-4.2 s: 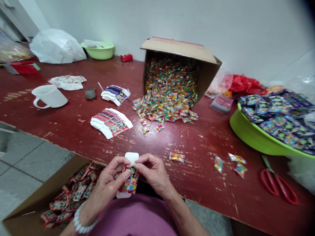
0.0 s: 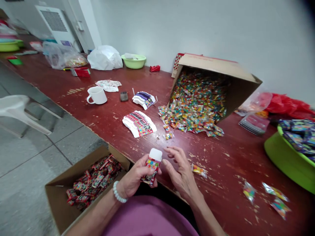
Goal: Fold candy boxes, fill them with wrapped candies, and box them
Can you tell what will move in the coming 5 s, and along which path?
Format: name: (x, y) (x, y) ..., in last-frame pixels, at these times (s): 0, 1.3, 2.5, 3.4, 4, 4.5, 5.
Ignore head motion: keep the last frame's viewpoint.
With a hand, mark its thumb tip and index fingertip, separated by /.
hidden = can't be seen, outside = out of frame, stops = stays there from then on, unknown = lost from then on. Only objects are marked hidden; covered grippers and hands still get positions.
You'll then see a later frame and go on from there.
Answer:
colorful red candy box: (152, 168) (150, 174) (148, 175) (148, 176) stops
left hand: (155, 169)/(159, 161) (151, 154)/(158, 160) (152, 162)/(157, 159) (151, 157)/(159, 159) (150, 155)/(161, 157) (153, 158)/(161, 159) (153, 161)/(160, 160)
right hand: (165, 161)/(163, 153) (155, 165)/(156, 162) (154, 168)/(157, 153) (157, 167)/(156, 169) (156, 164)/(156, 167) (155, 165)/(156, 169) (155, 171)/(153, 168)

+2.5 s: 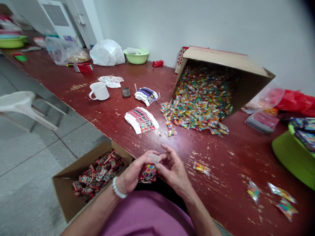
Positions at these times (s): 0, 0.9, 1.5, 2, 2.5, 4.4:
left hand: (153, 158)/(159, 156) (153, 153)/(161, 155) (151, 152)/(163, 153) (155, 154)/(163, 156) (154, 157)/(161, 156) (118, 137)/(121, 132)
right hand: (156, 164)/(159, 149) (158, 163)/(158, 165) (158, 160)/(157, 164) (157, 161)/(157, 166) (156, 168)/(154, 164) unknown

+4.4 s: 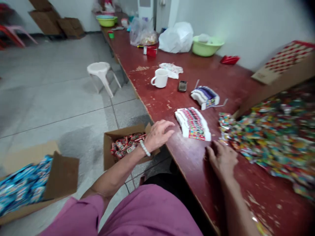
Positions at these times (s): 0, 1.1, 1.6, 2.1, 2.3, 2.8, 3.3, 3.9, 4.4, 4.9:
colorful red candy box: (196, 133) (204, 171) (204, 179) (211, 171) (208, 173) (204, 185) (203, 187) (206, 189) (201, 185) (190, 174)
orange-yellow wrapped candy: (274, 233) (274, 233) (274, 233) (274, 233) (274, 233) (274, 233) (274, 233) (274, 233) (274, 233) outside
left hand: (172, 131)/(174, 127) (209, 183)/(202, 171) (218, 201)/(215, 198) (216, 185)/(212, 174) (215, 179)/(205, 154) (215, 176)/(210, 173) (213, 167)/(218, 182) (216, 173)/(219, 180) (214, 170)/(215, 169) (200, 174)/(194, 163)

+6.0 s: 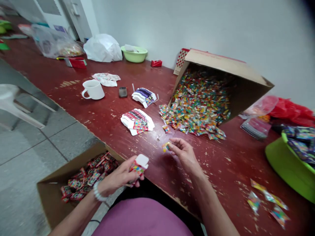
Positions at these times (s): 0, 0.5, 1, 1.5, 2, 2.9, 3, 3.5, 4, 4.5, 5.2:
colorful red candy box: (138, 169) (149, 177) (151, 179) (145, 175) (144, 176) (145, 180) (142, 179) (127, 175) hidden hidden hidden
colorful red candy box: hidden hidden hidden hidden hidden (140, 126) (140, 126) (140, 126) (139, 126) (136, 138) (139, 180)
small wrapped candy: (167, 147) (160, 159) hidden hidden hidden hidden hidden hidden hidden hidden hidden
left hand: (142, 174)/(145, 166) (153, 184)/(159, 170) (157, 184)/(159, 173) (146, 156)/(156, 167) (148, 158)/(155, 160) (146, 155)/(160, 157) (149, 159)/(159, 156) (130, 157)/(137, 155) unknown
right hand: (168, 143)/(169, 141) (166, 159)/(166, 154) (160, 169)/(154, 170) (158, 169)/(153, 167) (153, 168)/(154, 166) (152, 166)/(151, 169) (149, 174)/(148, 171) (127, 186)/(127, 157) (138, 131)/(142, 120) (146, 137)/(142, 138) (152, 165)/(152, 149)

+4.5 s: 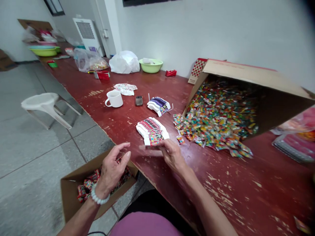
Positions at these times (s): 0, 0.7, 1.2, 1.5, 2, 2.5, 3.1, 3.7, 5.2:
colorful red candy box: (153, 148) (159, 197) (165, 181) (171, 182) (170, 192) (167, 191) (170, 192) (165, 184) (172, 192)
small wrapped candy: (181, 140) (181, 140) (181, 140) (181, 140) (181, 140) (181, 140) (181, 140) (181, 140) (175, 178)
left hand: (131, 154)/(131, 147) (164, 202)/(167, 199) (172, 190)/(171, 179) (172, 183)/(163, 160) (171, 182)/(171, 179) (166, 168)/(178, 179) (169, 172)/(178, 175) (168, 170)/(171, 167) (178, 196)/(177, 183)
right hand: (162, 148)/(157, 148) (170, 181)/(169, 162) (171, 176)/(168, 179) (177, 172)/(178, 161) (176, 177)/(176, 167) unknown

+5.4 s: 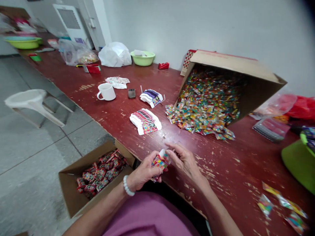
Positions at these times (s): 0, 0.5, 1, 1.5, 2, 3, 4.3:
colorful red candy box: (158, 165) (154, 164) (153, 166) (155, 167) (154, 168) (126, 164) hidden
left hand: (165, 171)/(166, 161) (158, 156)/(162, 154) (156, 154)/(161, 148) (158, 155)/(162, 147) (157, 150)/(164, 149) (127, 149)/(132, 148) (147, 131)/(144, 129)
right hand: (169, 152)/(166, 147) (169, 156)/(169, 148) (161, 157)/(161, 161) (160, 158)/(161, 152) (159, 159)/(159, 160) (136, 164)/(140, 142) (155, 129)/(160, 122)

